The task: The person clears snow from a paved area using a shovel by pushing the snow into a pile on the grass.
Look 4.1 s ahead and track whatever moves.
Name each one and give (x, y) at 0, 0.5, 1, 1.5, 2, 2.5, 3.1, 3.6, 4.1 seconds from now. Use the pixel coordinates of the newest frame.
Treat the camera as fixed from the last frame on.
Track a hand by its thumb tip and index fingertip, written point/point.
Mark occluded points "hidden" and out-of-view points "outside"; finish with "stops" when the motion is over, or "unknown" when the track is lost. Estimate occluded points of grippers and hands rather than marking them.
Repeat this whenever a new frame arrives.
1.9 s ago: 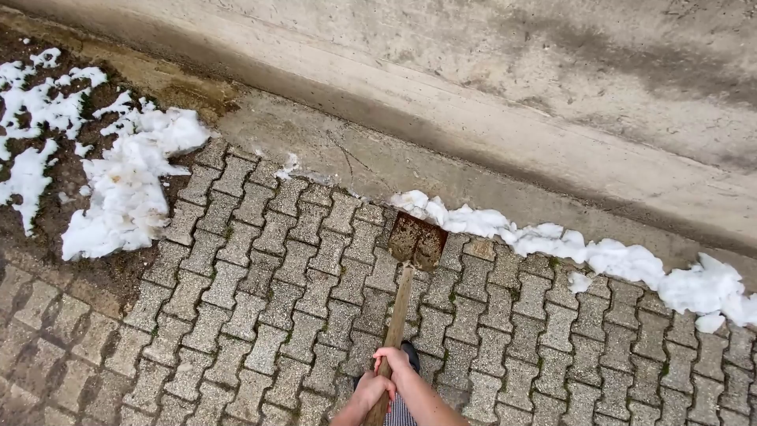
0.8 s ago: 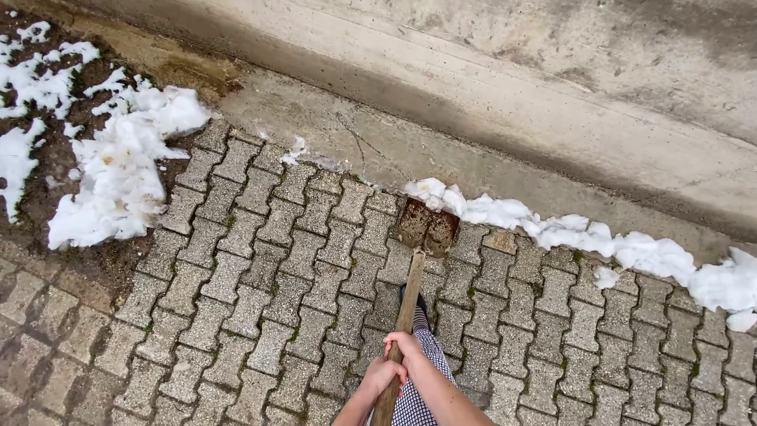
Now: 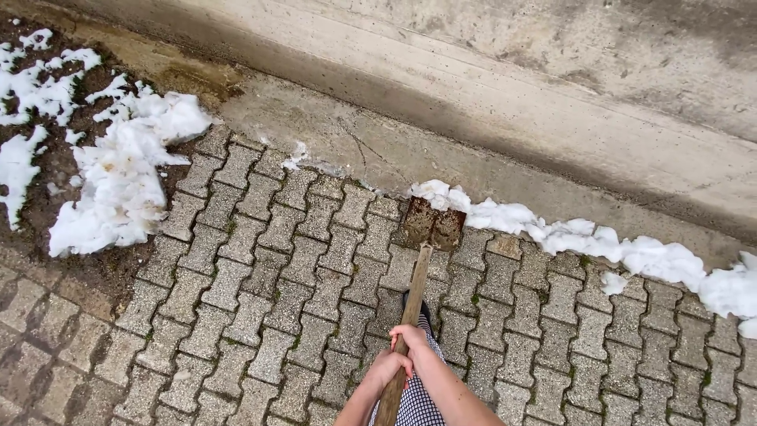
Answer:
wooden-handled metal shovel: (419, 279) (421, 267) (429, 252) (437, 224) (441, 215) (441, 224) (451, 295) (486, 320) (508, 309)
left hand: (409, 374)/(410, 366) (412, 358)/(410, 353) (424, 332)/(425, 328) (434, 294)/(434, 291) (440, 273)/(437, 268) (438, 289)/(437, 285) (445, 395)/(443, 389) (496, 425)/(492, 419) (521, 397)/(518, 386)
right hand: (391, 334)/(393, 334) (392, 320)/(395, 320) (403, 298)/(407, 298) (413, 266)/(416, 265) (420, 246)/(422, 247) (418, 259)/(423, 258) (420, 342)/(425, 347) (459, 373)/(465, 374) (481, 350)/(488, 350)

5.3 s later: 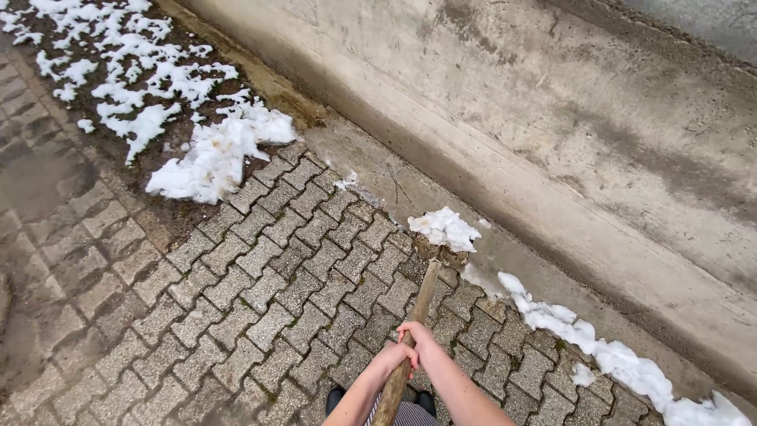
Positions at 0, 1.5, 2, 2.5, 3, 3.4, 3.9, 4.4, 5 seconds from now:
wooden-handled metal shovel: (422, 301) (144, 127) (92, 114) (71, 92) (99, 133) (120, 170) (117, 227) (74, 312) outside
left hand: (414, 366)/(414, 361) (165, 164)/(169, 167) (111, 156)/(115, 160) (83, 131)/(92, 135) (107, 167)/(118, 173) (136, 193)/(141, 195) (164, 234)/(164, 238) (142, 311)/(140, 314) outside
right hand: (398, 330)/(403, 333) (141, 154)/(150, 155) (80, 145)/(99, 137) (58, 119)/(82, 118) (95, 161)/(103, 161) (133, 211)/(140, 202) (149, 270)/(156, 255) (126, 345)/(128, 331) outside

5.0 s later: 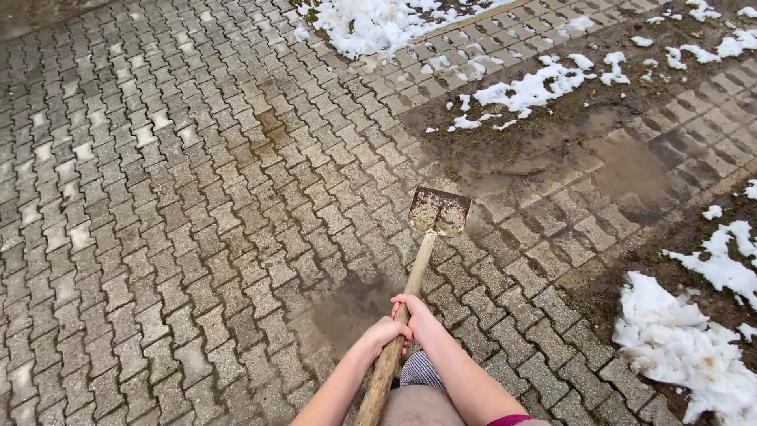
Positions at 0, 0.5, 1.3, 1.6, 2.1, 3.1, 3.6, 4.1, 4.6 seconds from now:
wooden-handled metal shovel: (416, 275) (377, 213) (365, 131) (350, 100) (360, 69) (301, 18) outside outside outside
left hand: (410, 339)/(408, 335) (375, 263)/(377, 261) (353, 160)/(356, 162) (331, 122)/(334, 125) (344, 85)/(346, 87) (285, 29)/(288, 35) (282, 6)/(285, 12) outside outside
right hand: (391, 300)/(400, 305) (359, 243)/(367, 245) (348, 164)/(354, 163) (333, 128)/(338, 127) (343, 98)/(349, 98) (286, 45)/(291, 43) (284, 22)/(289, 21) (293, 1)/outside outside

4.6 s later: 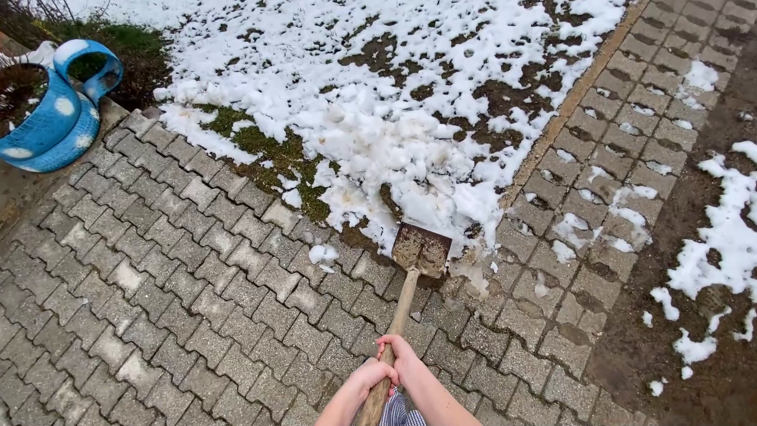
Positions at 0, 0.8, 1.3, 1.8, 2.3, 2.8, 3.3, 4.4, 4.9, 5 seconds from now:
wooden-handled metal shovel: (403, 303) (397, 240) (407, 215) (391, 178) (336, 124) (324, 110) (358, 143) (426, 202) (438, 194) (439, 193)
left hand: (396, 383)/(394, 372) (385, 287)/(387, 284) (399, 253)/(400, 254) (375, 219)/(376, 218) (326, 157)/(328, 160) (312, 144)/(316, 145) (331, 178)/(334, 182) (402, 230)/(402, 232) (417, 228)/(418, 230) (419, 225)/(420, 229)
right hand: (374, 342)/(386, 344) (374, 269)/(384, 271) (385, 243)/(395, 242) (369, 210)/(376, 210) (319, 136)/(327, 140) (306, 125)/(322, 127) (341, 158)/(345, 167) (398, 230)/(403, 230) (410, 225)/(415, 225) (412, 225)/(417, 224)

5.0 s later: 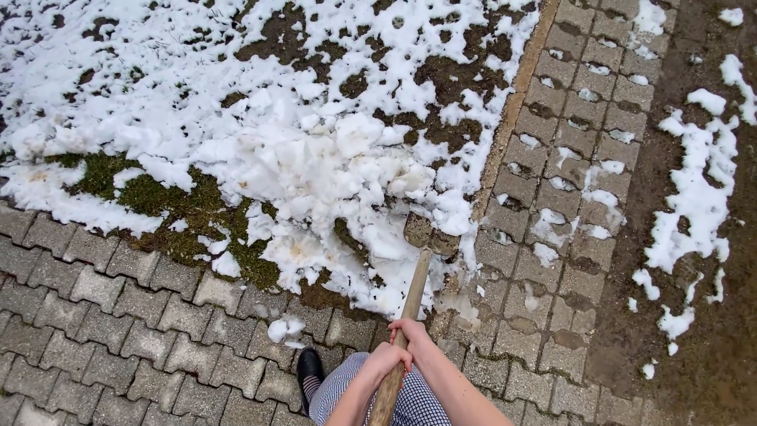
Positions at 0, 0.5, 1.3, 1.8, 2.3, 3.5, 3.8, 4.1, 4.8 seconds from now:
wooden-handled metal shovel: (415, 289) (416, 277) (403, 274) (331, 266) (242, 279) (312, 422) outside outside outside
left hand: (407, 369)/(408, 367) (413, 350)/(411, 345) (402, 348)/(401, 349) (328, 333)/(327, 340) (235, 339)/(242, 339) outside outside outside outside
right hand: (390, 328)/(395, 325) (393, 315)/(399, 312) (386, 311)/(390, 310) (315, 296)/(335, 291) (220, 310)/(244, 307) outside outside outside outside

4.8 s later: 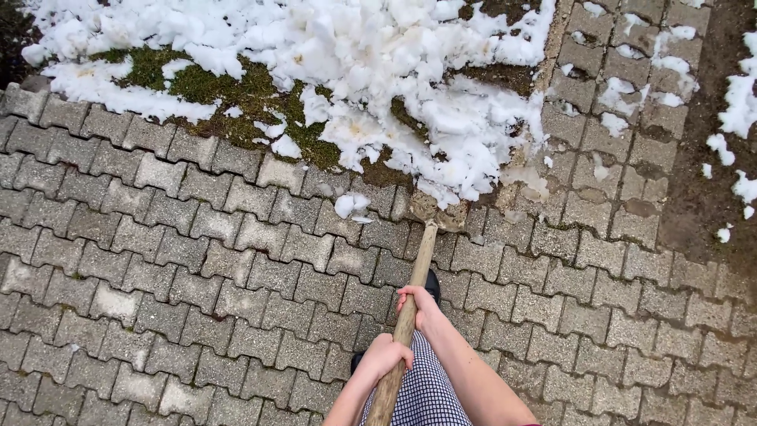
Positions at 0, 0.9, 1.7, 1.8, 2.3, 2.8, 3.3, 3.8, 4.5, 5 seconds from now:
wooden-handled metal shovel: (419, 275) (439, 226) (462, 177) (463, 175) (440, 131) (342, 58) (301, 25) (315, 85) (321, 194) (315, 235)
left hand: (410, 367)/(404, 358) (434, 304)/(426, 297) (468, 239)/(463, 232) (469, 238)/(464, 230) (446, 195)/(441, 188) (332, 115)/(342, 110) (282, 84)/(298, 82) (287, 167)/(279, 159) (306, 291)/(297, 285) (309, 339)/(301, 334)
right hand: (398, 293)/(405, 293) (416, 243)/(424, 244) (441, 200)/(449, 199) (443, 199)/(452, 196) (421, 148)/(427, 149) (323, 65)/(347, 70) (286, 42)/(321, 43) (304, 116)/(312, 124) (309, 235)/(318, 234) (306, 273)/(311, 273)

